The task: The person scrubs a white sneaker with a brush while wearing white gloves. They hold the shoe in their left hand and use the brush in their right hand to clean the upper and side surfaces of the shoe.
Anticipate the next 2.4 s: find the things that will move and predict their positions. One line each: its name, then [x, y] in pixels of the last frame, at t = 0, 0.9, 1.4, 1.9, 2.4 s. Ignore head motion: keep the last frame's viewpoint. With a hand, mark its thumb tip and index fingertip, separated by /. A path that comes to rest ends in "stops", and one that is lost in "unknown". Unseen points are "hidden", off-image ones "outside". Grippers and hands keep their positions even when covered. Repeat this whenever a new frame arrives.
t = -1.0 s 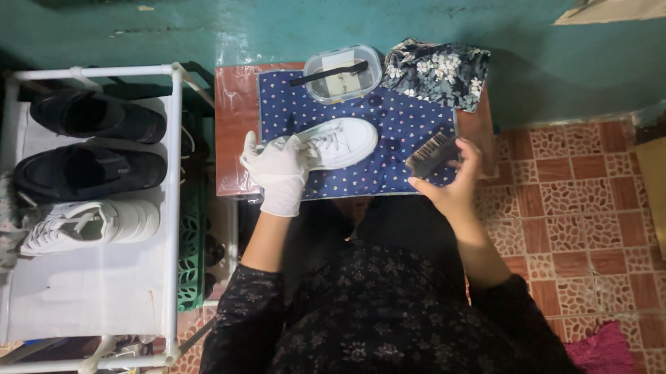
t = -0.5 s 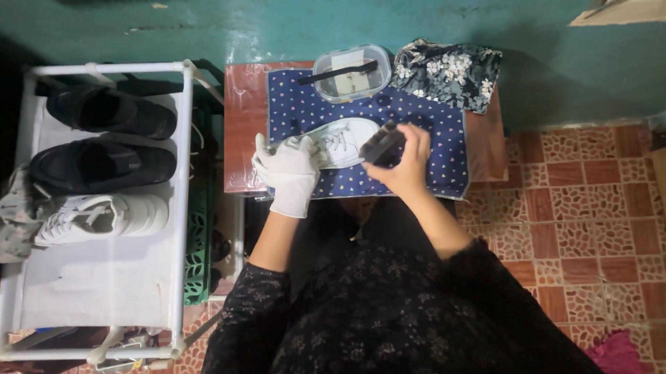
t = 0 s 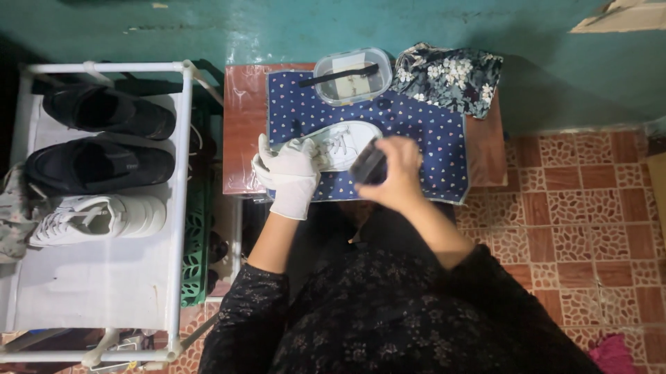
dark shoe brush: [369, 164] [390, 148] [389, 144] [373, 153] [366, 167]
right hand: [361, 185]/[380, 141] [371, 174]/[395, 132] [363, 170]/[398, 138] [353, 175]/[375, 147] [354, 186]/[366, 155]

